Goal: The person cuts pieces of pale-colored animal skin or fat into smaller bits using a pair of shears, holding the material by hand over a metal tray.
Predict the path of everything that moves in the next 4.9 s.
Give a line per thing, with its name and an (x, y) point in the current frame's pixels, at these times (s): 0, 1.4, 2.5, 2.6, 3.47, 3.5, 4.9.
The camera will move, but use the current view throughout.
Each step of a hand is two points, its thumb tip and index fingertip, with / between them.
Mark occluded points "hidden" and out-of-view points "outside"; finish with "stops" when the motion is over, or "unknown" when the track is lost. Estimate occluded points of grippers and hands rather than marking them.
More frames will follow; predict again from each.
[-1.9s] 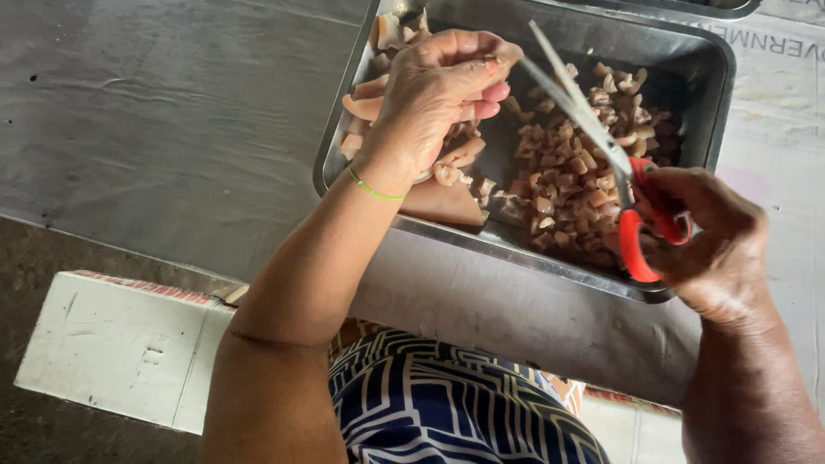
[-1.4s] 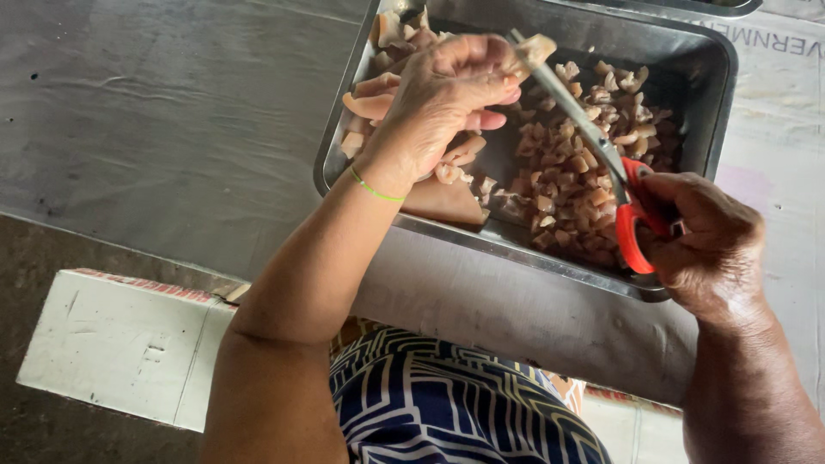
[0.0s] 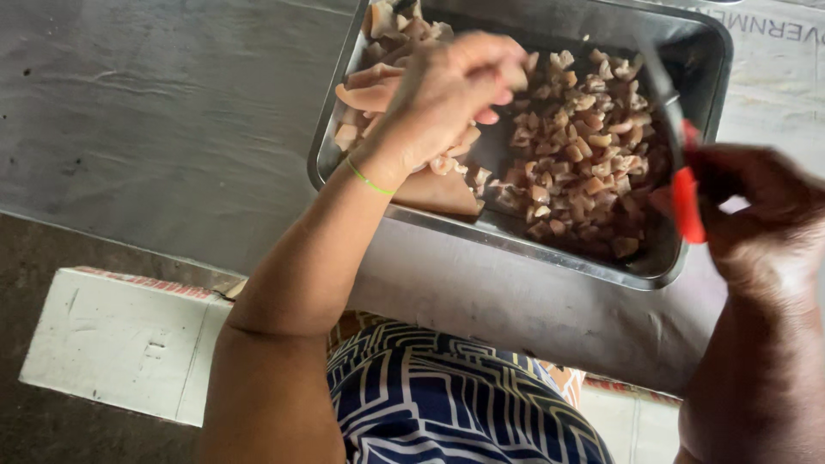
red-handled scissors: (675, 135) (793, 138) (789, 141) (803, 139) (762, 123) (743, 124) (604, 162)
long pale skin piece with fat: hidden hidden hidden hidden (498, 35) (491, 25) (485, 48)
left hand: (508, 81)/(522, 62) (669, 113)/(646, 112) (553, 131)/(576, 132) (520, 121)/(525, 123) (503, 49)/(493, 67) (505, 29)/(497, 49) (519, 58)/(493, 43)
right hand: (662, 196)/(696, 162) (766, 158)/(769, 157) (756, 147)/(759, 144) (755, 148)/(758, 144) (723, 171)/(732, 154) (711, 173)/(724, 153) (612, 233)/(628, 182)

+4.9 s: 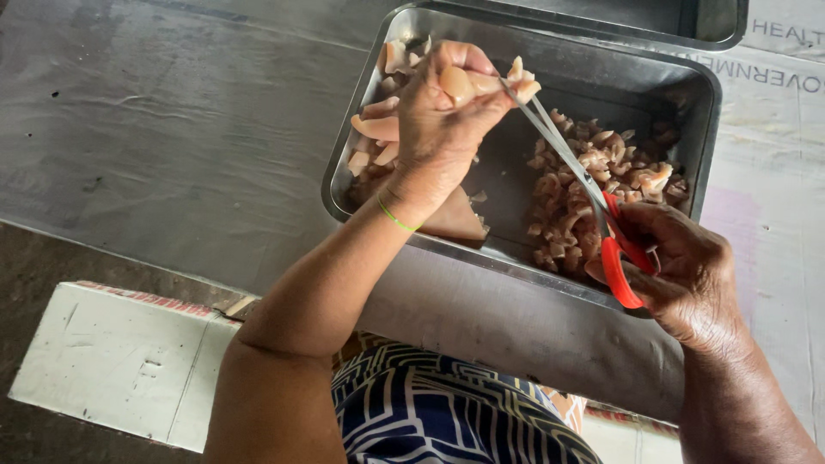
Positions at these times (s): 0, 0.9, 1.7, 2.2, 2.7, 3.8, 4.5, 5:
red-handled scissors: (593, 191) (637, 180) (597, 182) (594, 178) (600, 176) (596, 176) (593, 179) (589, 200)
long pale skin piece with fat: (483, 84) (479, 70) (486, 77) (485, 88) (491, 73) (517, 81) (523, 79) (522, 100)
left hand: (514, 94)/(490, 79) (482, 75)/(468, 41) (478, 76)/(467, 31) (476, 87)/(465, 28) (486, 75)/(485, 60) (507, 91)/(514, 96) (507, 86)/(511, 90) (517, 108)/(528, 121)
right hand: (600, 258)/(616, 210) (625, 241)/(655, 203) (621, 244)/(638, 198) (621, 241)/(634, 197) (629, 240)/(639, 204) (611, 241)/(627, 202) (602, 236)/(619, 200) (592, 244)/(602, 204)

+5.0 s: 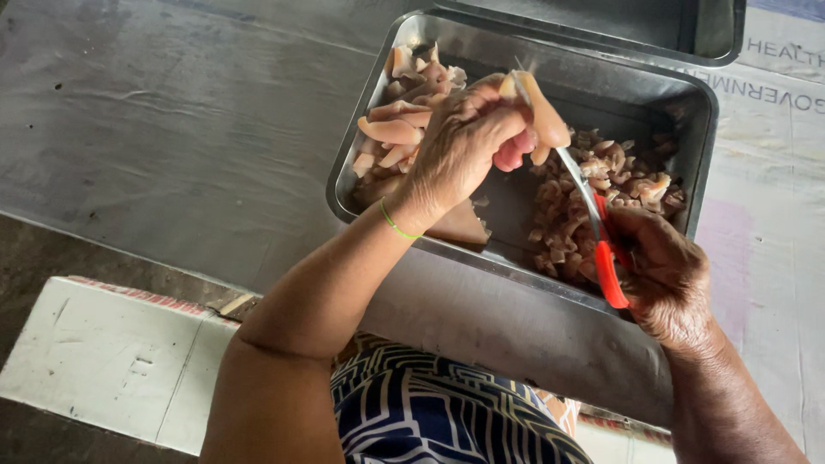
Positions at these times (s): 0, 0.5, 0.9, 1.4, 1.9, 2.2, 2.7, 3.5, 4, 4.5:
red-handled scissors: (592, 206) (585, 209) (604, 199) (601, 188) (603, 195) (628, 185) (605, 193) (644, 189) (600, 193) (635, 192)
long pale skin piece with fat: (531, 106) (523, 109) (518, 104) (510, 75) (519, 114) (525, 103) (531, 98) (519, 98) (528, 109) (522, 100)
narrow pinkish skin strip: hidden hidden (572, 151) (540, 224) stops
left hand: (526, 113)/(536, 126) (519, 113)/(535, 127) (517, 96)/(518, 123) (507, 76)/(512, 91) (512, 131)/(512, 127) (519, 112)/(514, 125) (524, 98)/(529, 103) (516, 101)/(517, 123) (518, 117)/(518, 135) (514, 106)/(517, 111)
right hand: (594, 250)/(604, 211) (580, 264)/(597, 217) (602, 257)/(619, 222) (620, 248)/(636, 203) (629, 252)/(641, 213) (646, 244)/(659, 218) (615, 258)/(638, 217) (646, 252)/(668, 213) (626, 256)/(635, 215) (637, 250)/(659, 213)

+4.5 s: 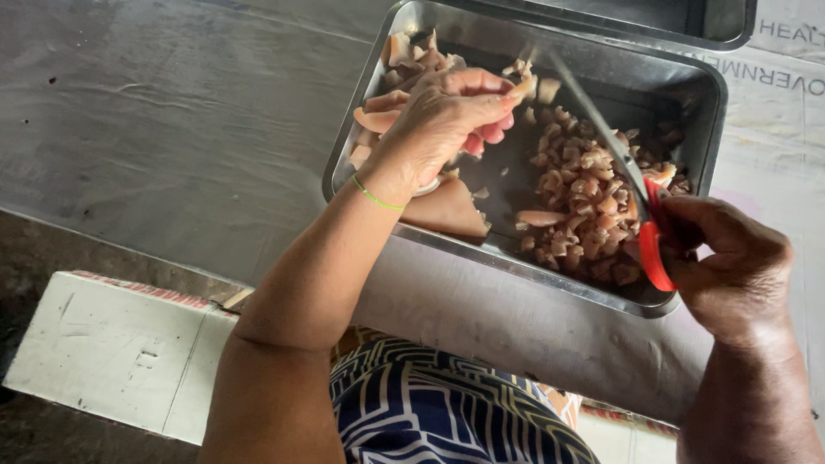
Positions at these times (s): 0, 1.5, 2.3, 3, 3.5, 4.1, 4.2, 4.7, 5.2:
red-handled scissors: (638, 183) (607, 190) (710, 143) (777, 167) (800, 175) (624, 177) (616, 184) (619, 176) (644, 173)
narrow pinkish skin strip: (540, 218) (540, 218) (540, 218) (540, 218) (556, 157) (526, 80) (534, 85) (543, 86) (519, 86)
left hand: (513, 96)/(517, 101) (512, 105)/(496, 49) (534, 54)/(547, 45) (552, 148)/(567, 149) (555, 155)/(560, 152) (510, 83)/(514, 76) (519, 89)/(524, 76) (530, 94)/(532, 92) (512, 88)/(513, 74)
right hand: (640, 242)/(663, 205) (635, 256)/(641, 207) (712, 202)/(729, 179) (754, 205)/(771, 175) (810, 206)/(767, 171) (637, 249)/(650, 200) (628, 251)/(644, 203) (631, 239)/(648, 203) (649, 250)/(676, 204)

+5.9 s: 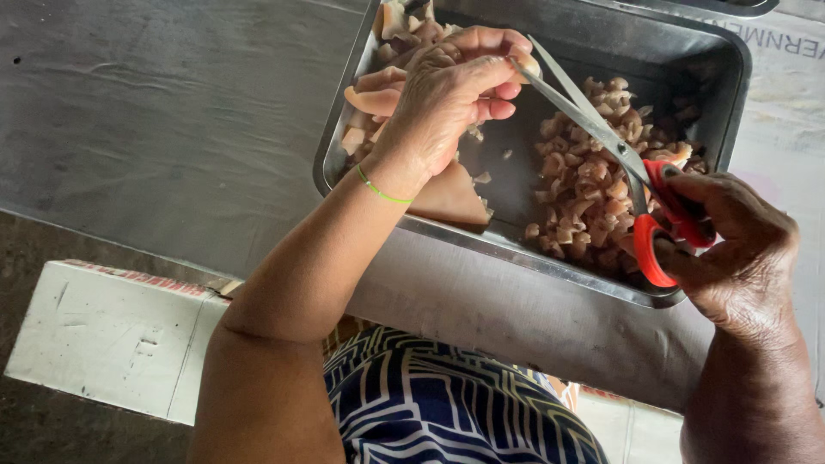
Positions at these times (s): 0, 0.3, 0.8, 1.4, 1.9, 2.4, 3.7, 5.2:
red-handled scissors: (630, 159) (623, 160) (622, 170) (639, 163) (616, 171) (665, 148) (639, 173) (790, 144)
left hand: (511, 60)/(525, 48) (512, 66)/(519, 49) (509, 63)/(513, 43) (505, 61)/(522, 50) (518, 78)/(501, 25) (520, 79)/(511, 48) (511, 57)/(512, 30) (498, 79)/(515, 65)
right hand: (660, 232)/(673, 181) (650, 229)/(663, 180) (642, 223)/(655, 197) (648, 238)/(668, 193) (646, 240)/(653, 187) (682, 213)/(694, 173) (646, 233)/(664, 197) (754, 194)/(751, 194)

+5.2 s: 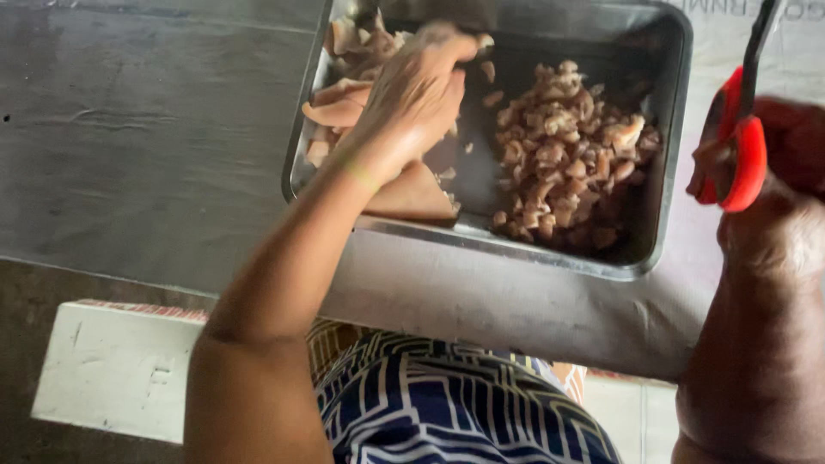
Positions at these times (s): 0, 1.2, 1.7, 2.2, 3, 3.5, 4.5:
red-handled scissors: (744, 110) (771, 105) (754, 101) (742, 107) (735, 117) (738, 117) (724, 109)
broad flat pale skin piece: hidden hidden hidden (457, 50) (440, 111) (442, 109) (445, 105)
small tan skin chunk: hidden hidden hidden (463, 100) (463, 100) (534, 56) (550, 51)
left hand: (452, 73)/(467, 57) (538, 103)/(549, 73) (474, 63)/(501, 56) (445, 51)/(442, 58) (438, 92)/(438, 86) (531, 47)/(520, 25) (423, 42)/(422, 34)
right hand: (715, 164)/(711, 164) (754, 137)/(764, 118) (725, 142)/(723, 149) (722, 152)/(711, 156) (715, 161)/(708, 156) (727, 165)/(712, 162) (715, 167)/(697, 155)

